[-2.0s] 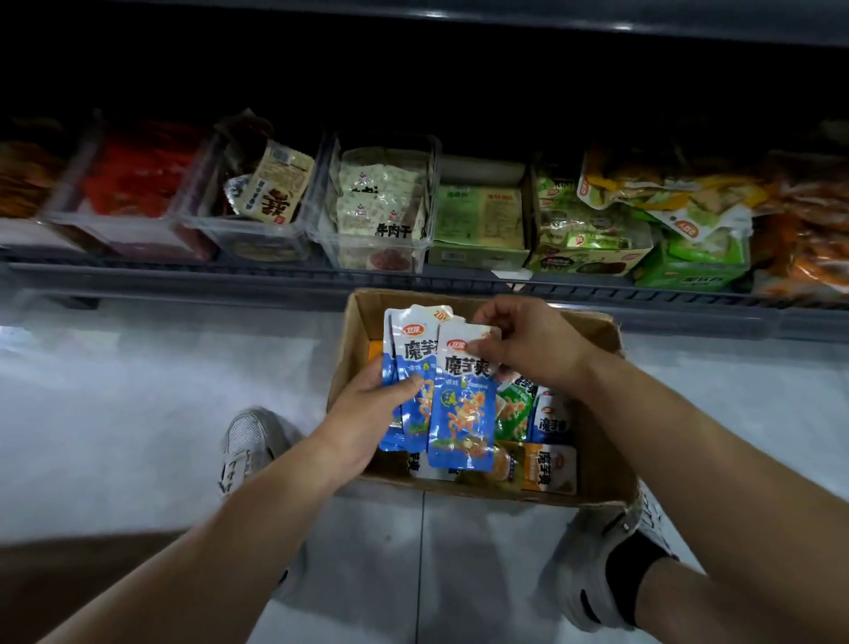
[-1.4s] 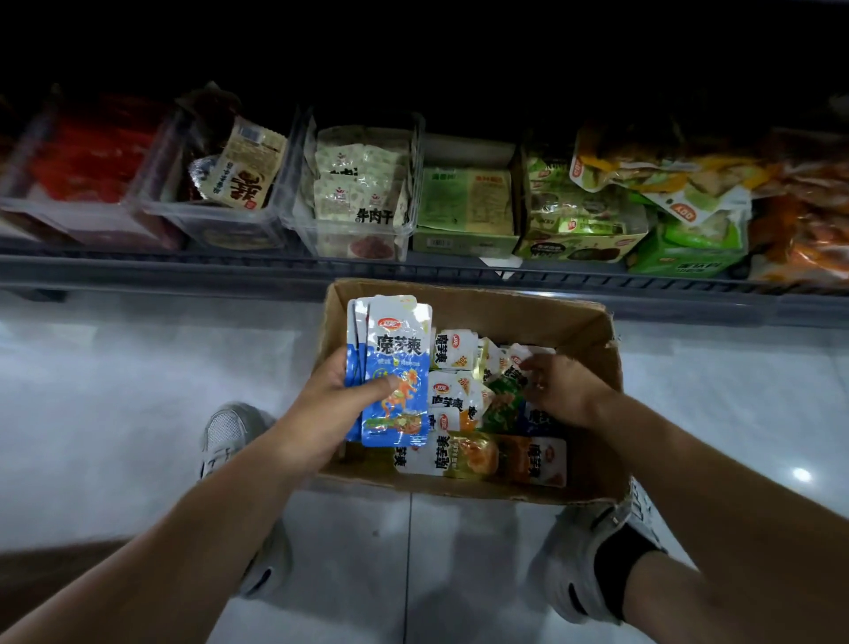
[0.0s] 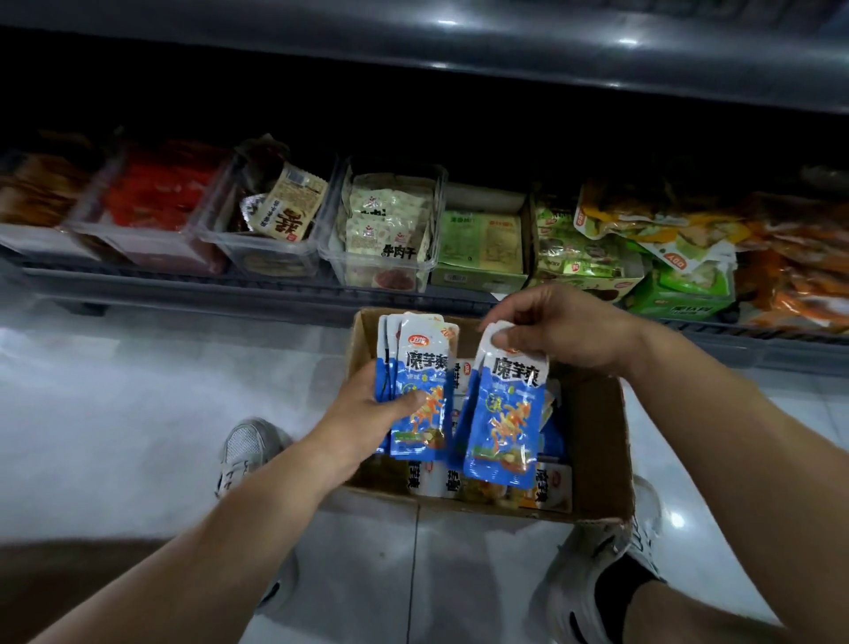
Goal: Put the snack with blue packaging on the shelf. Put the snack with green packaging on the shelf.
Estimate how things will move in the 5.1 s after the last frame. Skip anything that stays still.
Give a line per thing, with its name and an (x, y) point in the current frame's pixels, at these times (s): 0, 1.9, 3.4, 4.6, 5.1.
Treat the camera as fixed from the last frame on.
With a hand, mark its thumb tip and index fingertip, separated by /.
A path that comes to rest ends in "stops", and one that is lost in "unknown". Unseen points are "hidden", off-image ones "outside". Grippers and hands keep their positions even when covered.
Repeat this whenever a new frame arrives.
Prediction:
stack of blue snack packets: (409, 388) outside outside hidden hidden
blue snack packet: (507, 405) outside outside hidden hidden
left hand: (424, 398)/(420, 369) outside outside (372, 321)/(361, 301) (385, 363)/(362, 343)
right hand: (492, 337)/(480, 337) outside outside (536, 382)/(531, 368) (509, 419)/(530, 398)

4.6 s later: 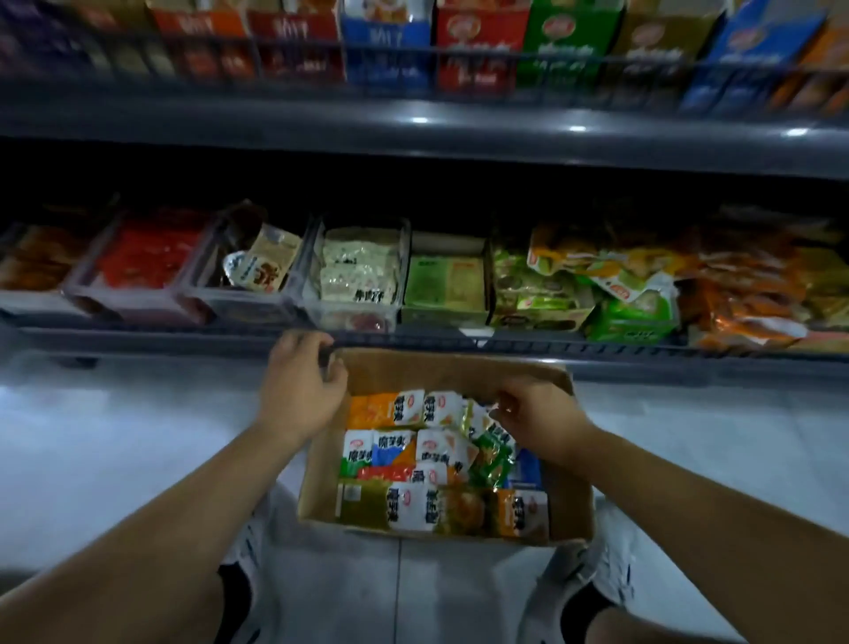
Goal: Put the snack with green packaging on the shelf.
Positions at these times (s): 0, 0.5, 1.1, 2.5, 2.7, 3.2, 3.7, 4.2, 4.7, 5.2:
green snack packet: (494, 451) (486, 443) (482, 412) (369, 388) (331, 383) (257, 394) (265, 389) (261, 386) hidden hidden
green snack packet: hidden hidden hidden (408, 392) (355, 390) (285, 395) (292, 393) (290, 389) (340, 399) hidden
green snack packet: (356, 454) (356, 454) (356, 454) (356, 454) (356, 454) (356, 454) (356, 454) (350, 436) (420, 393) (456, 363)
left hand: (339, 364)/(329, 346) (356, 402)/(336, 384) (360, 412)/(333, 363) (398, 399)/(394, 388) (363, 401)/(361, 383) (296, 403)/(298, 390) (301, 402)/(304, 387) (300, 397)/(299, 385) (353, 403)/(350, 386) (451, 369)/(461, 346)
right hand: (494, 412)/(490, 400) (482, 450)/(502, 429) (498, 391)/(495, 382) (420, 351)/(424, 353) (401, 358)/(405, 348) (356, 469)/(355, 446) (363, 454)/(356, 426) (364, 405)/(364, 412) (436, 377)/(440, 328) (473, 324)/(510, 307)

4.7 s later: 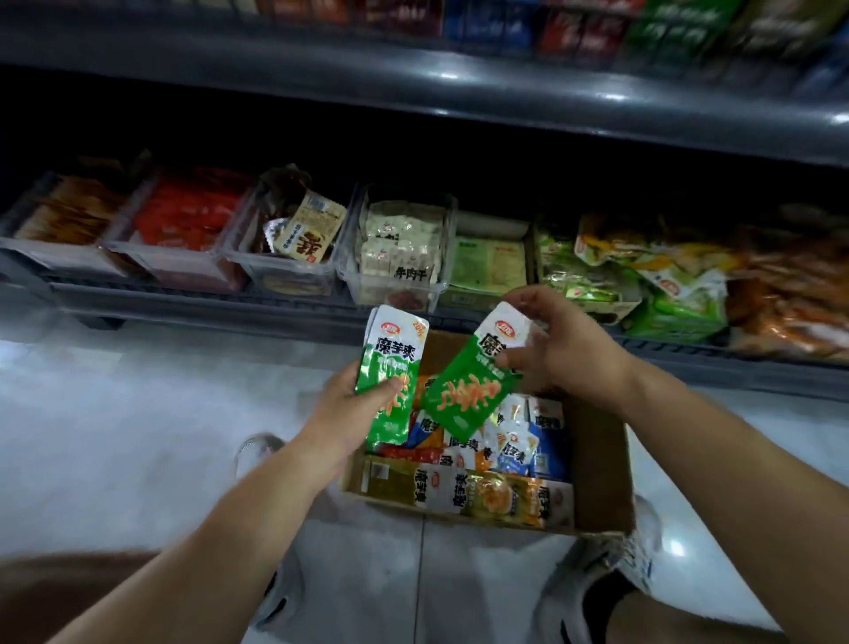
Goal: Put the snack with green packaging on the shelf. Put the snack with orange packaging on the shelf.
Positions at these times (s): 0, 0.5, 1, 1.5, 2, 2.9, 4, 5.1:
green snack packet: (478, 373) (540, 344) (825, 71) outside outside outside hidden hidden
orange snack packet: hidden hidden hidden hidden hidden hidden (467, 437) (352, 363)
left hand: (405, 380)/(401, 362) (540, 349)/(546, 327) (774, 108)/outside outside outside outside (397, 379)/(379, 351) (352, 352)/(354, 351)
right hand: (497, 358)/(502, 308) (570, 304)/(599, 289) outside outside outside outside (495, 454)/(491, 444) (448, 387)/(450, 387)

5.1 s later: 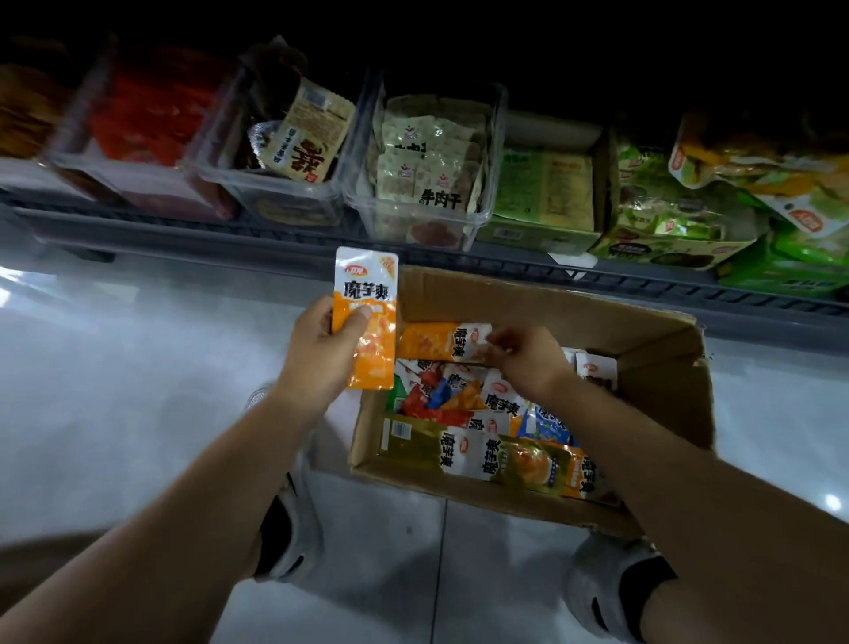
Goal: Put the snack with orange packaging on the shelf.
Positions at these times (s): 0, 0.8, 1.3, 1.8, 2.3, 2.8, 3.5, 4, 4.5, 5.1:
orange snack packet: (446, 341) (469, 340) (419, 352) (398, 351) (422, 356) (359, 342) (359, 337) hidden hidden hidden
orange snack packet: hidden (503, 399) (503, 399) (511, 397) (470, 376) (402, 347) (402, 344) (440, 367) hidden hidden
orange snack packet: hidden hidden hidden hidden hidden (490, 396) (522, 347) (522, 368) (441, 360) (426, 356)
orange snack packet: (581, 474) (581, 474) (581, 474) (581, 474) (581, 474) (581, 474) (581, 474) (581, 474) (581, 474) (562, 454)
left hand: (365, 303)/(368, 301) (357, 305)/(360, 301) (430, 345)/(428, 324) (405, 337)/(403, 320) (447, 346)/(456, 333) (405, 346)/(401, 322) (406, 343)/(399, 320) (441, 372)/(440, 344) (449, 376)/(439, 344) (434, 369)/(424, 331)
right hand: (482, 344)/(485, 344) (501, 312)/(493, 313) (520, 304)/(519, 308) (528, 378)/(527, 376) (487, 321)/(496, 303) (511, 365)/(515, 367) (556, 328)/(563, 338) (556, 317)/(557, 317) (542, 354)/(542, 358) (572, 443)/(565, 442)

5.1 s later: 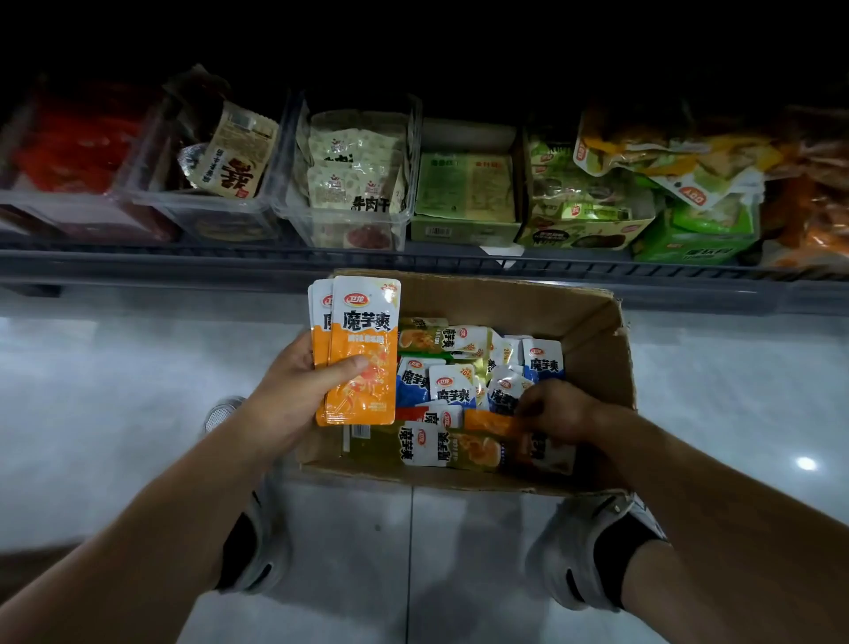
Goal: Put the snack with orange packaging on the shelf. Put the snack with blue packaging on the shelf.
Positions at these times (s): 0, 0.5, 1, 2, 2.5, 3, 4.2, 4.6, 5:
orange snack packet: (362, 349) (354, 356) (380, 348) hidden hidden hidden hidden hidden hidden
orange snack packet: (511, 433) (480, 326) (472, 338) (555, 246) hidden hidden outside outside hidden
left hand: (367, 359)/(361, 327) (360, 368)/(353, 337) (390, 362)/(381, 329) (507, 243)/(523, 200) unknown
right hand: (519, 421)/(512, 421) (511, 325)/(500, 331) (468, 312)/(478, 287) (555, 213)/(554, 161) unknown

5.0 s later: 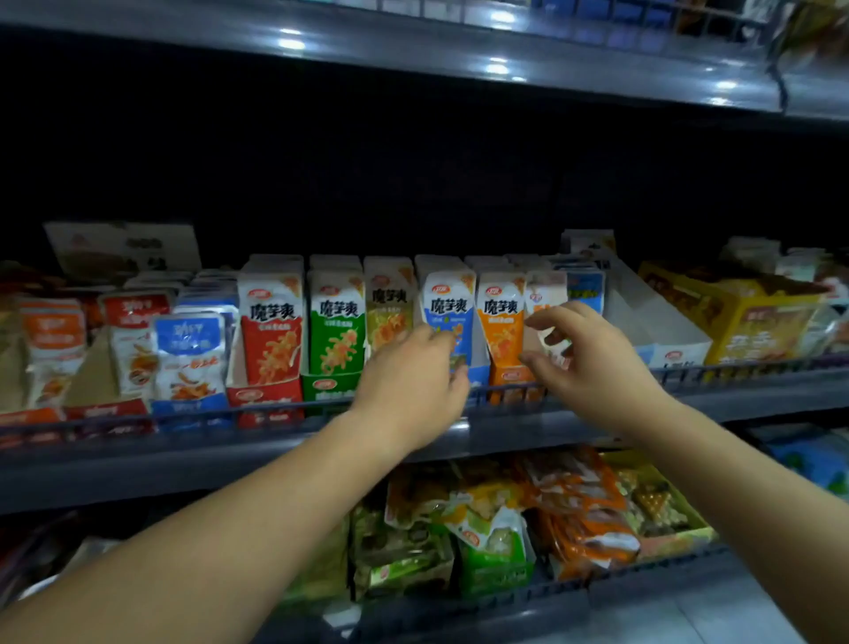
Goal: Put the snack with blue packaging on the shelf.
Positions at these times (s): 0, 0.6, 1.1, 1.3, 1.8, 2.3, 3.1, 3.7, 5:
left hand: (466, 360)/(454, 340) outside outside outside outside outside outside outside outside
right hand: (522, 353)/(525, 321) outside outside outside outside outside outside outside outside

